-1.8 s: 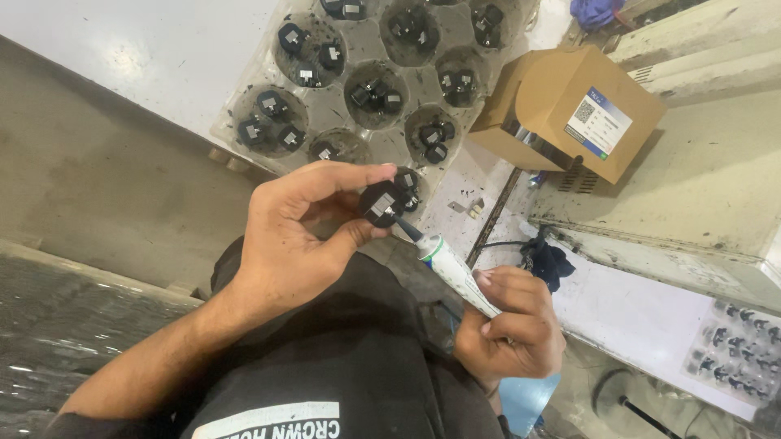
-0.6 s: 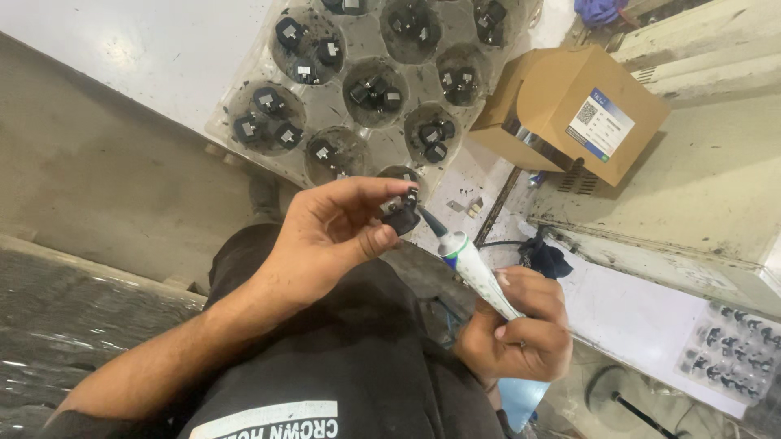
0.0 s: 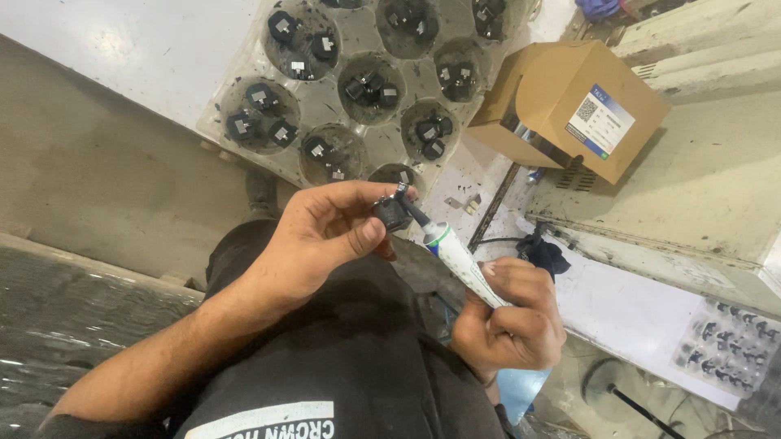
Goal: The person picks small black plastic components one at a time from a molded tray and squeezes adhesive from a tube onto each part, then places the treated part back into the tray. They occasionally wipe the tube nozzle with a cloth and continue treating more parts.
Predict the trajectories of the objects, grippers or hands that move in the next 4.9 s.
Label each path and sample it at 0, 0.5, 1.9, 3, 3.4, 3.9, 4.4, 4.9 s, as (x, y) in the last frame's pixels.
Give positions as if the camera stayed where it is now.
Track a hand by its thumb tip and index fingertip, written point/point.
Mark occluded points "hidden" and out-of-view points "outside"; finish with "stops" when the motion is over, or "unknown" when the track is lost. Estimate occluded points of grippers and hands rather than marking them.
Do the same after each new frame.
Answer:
white and blue adhesive tube: (458, 259) (495, 256) (529, 275) (352, 212) (341, 205) (336, 202) (351, 202) (347, 198)
small black plastic component: (392, 212) (361, 154) (350, 156) stops
small black plastic component: (355, 89) (355, 89) (348, 78) (245, 75) (232, 71) (242, 80) (267, 115) (267, 112)
left hand: (379, 228)/(398, 192) (362, 172)/(362, 133) (356, 96)/(348, 64) (250, 117)/(281, 44) (240, 120)/(269, 44) (249, 128)/(276, 61) (264, 142)/(301, 105) (258, 131)/(300, 112)
right hand: (472, 264)/(496, 310) (494, 263)/(525, 309) (523, 291)/(538, 329) (369, 220)/(379, 274) (359, 213)/(366, 266) (350, 207)/(361, 266) (361, 209)/(371, 264) (351, 204)/(369, 263)

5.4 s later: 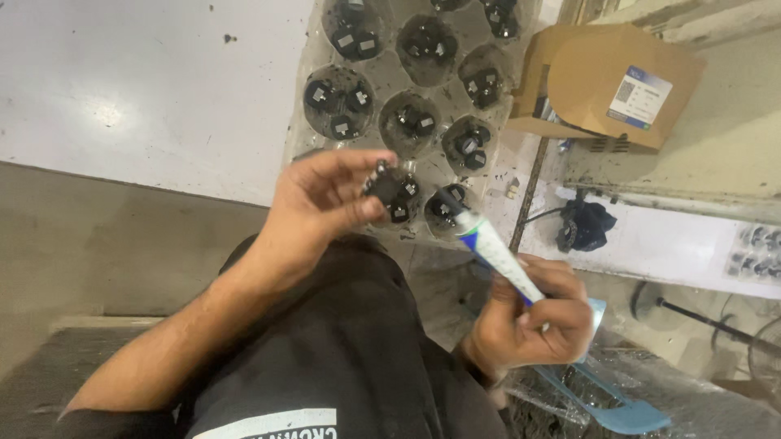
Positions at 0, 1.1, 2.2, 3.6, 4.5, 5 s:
white and blue adhesive tube: (493, 249) (530, 280) (484, 272) (470, 273) (484, 270) (480, 263)
small black plastic component: (383, 185) (412, 148) stops
small black plastic component: (409, 116) hidden (417, 199) (414, 200) (425, 221) (428, 213)
left hand: (377, 203)/(385, 161) (401, 129)/(418, 112) (406, 216)/(425, 175) (400, 220)/(420, 173) (412, 237)/(426, 204) (409, 218)/(434, 203)
right hand: (501, 262)/(531, 306) (535, 297)/(556, 341) (489, 275)/(528, 321) (487, 279)/(509, 327) (489, 274)/(514, 325) (496, 273)/(516, 316)

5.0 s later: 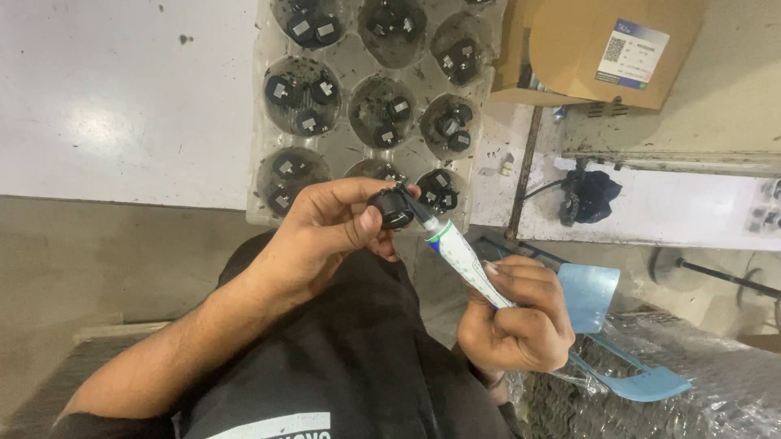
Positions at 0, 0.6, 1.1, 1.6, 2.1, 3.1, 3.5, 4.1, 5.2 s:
white and blue adhesive tube: (459, 254) (560, 279) (608, 266) (615, 242) (630, 237) (629, 256) (625, 254) (639, 249) (662, 236)
small black plastic component: (392, 209) (372, 98) stops
small black plastic component: (399, 107) (399, 107) (399, 107) (408, 93) (544, 198) (596, 220) (592, 217) (594, 226) (440, 101)
left hand: (375, 215)/(404, 194) (366, 115)/(360, 85) (376, 121)/(374, 87) (408, 101)/(404, 77) (539, 209)/(523, 175) (571, 236)/(601, 196) (571, 236)/(596, 192) (584, 239)/(589, 201) (436, 124)/(426, 104)
right hand: (477, 263)/(500, 308) (564, 290)/(588, 335) (612, 278)/(639, 313) (619, 252)/(650, 285) (634, 252)/(671, 263) (641, 260)/(679, 291) (641, 262)/(676, 287) (649, 251)/(681, 285) (664, 243)/(694, 275)

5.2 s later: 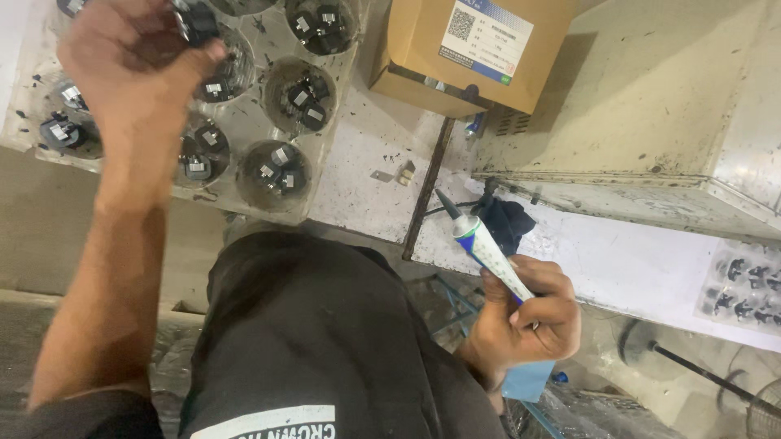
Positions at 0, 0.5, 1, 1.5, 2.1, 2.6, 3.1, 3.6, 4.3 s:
white and blue adhesive tube: (487, 252) (513, 258) (575, 361) (490, 301) (480, 262) (461, 251) (492, 299) (479, 306) (445, 248)
dark cloth: (504, 222) (504, 222) (504, 222) (512, 237) (487, 227) (466, 220) (481, 211) (453, 186) (453, 212)
small black plastic component: (196, 22) (232, 61) hidden hidden hidden (234, 73) stops
left hand: (222, 65)/(194, 30) (236, 79)/(222, 47) (458, 252)/(471, 243) (496, 245)/(497, 235) (463, 228)/(479, 214) (447, 204)/(463, 197) (461, 195)/(484, 181) (473, 222)/(473, 218) (442, 208)/(463, 185)
right hand: (486, 261)/(517, 308) (515, 269)/(538, 316) (571, 373)/(572, 415) (486, 308)/(489, 330) (478, 266)/(490, 260) (461, 256)/(470, 250) (491, 308)/(500, 305) (479, 313)/(489, 311) (445, 253)/(453, 248)

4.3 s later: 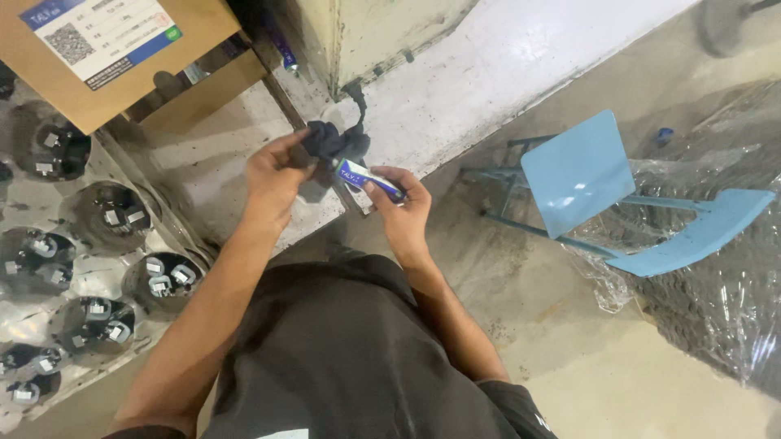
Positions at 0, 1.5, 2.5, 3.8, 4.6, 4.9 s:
white and blue adhesive tube: (365, 179) (341, 193) (330, 197) (311, 215) (298, 229) (287, 236)
dark cloth: (331, 149) (303, 173) (269, 152) (237, 184) (247, 183) (244, 189)
left hand: (322, 154)/(318, 117) (288, 168)/(281, 163) (265, 183)/(254, 172) (248, 225)/(243, 216) (231, 197)/(223, 181) (222, 204)/(218, 184)
right hand: (368, 185)/(374, 172) (347, 198)/(349, 183) (391, 197)/(374, 202) (358, 209)/(371, 186) (324, 266)/(318, 257) (312, 270)/(307, 275)

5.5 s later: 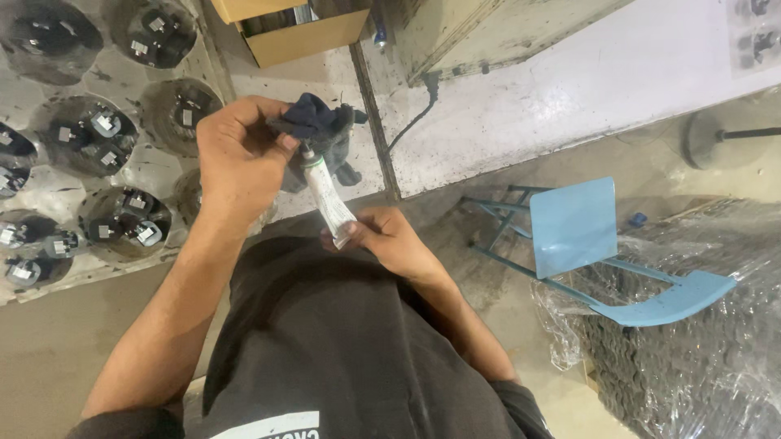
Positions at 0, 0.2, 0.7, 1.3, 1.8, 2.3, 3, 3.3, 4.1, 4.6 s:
white and blue adhesive tube: (326, 195) (329, 198) (338, 195) (339, 199) (346, 193) (345, 196) (348, 192) (342, 186) stops
dark cloth: (316, 128) (320, 132) (324, 133) (332, 139) (333, 134) (336, 139) (337, 127) (328, 127) (322, 128) (323, 113)
left hand: (290, 137)/(293, 118) (297, 142)/(298, 125) (299, 142)/(301, 126) (307, 147)/(310, 131) (307, 142)/(309, 127) (317, 149)/(319, 132) (315, 139)/(315, 122) (308, 134)/(307, 119) (300, 133)/(300, 122) (290, 113)/(293, 93)
right hand: (348, 224)/(333, 231) (338, 237)/(338, 242) (359, 211)/(350, 230) (343, 232)/(342, 233) (368, 203)/(355, 225) (348, 224)/(347, 232) (362, 210)/(347, 225) (374, 205)/(349, 225) (349, 212)/(342, 226) (355, 268)/(362, 202)

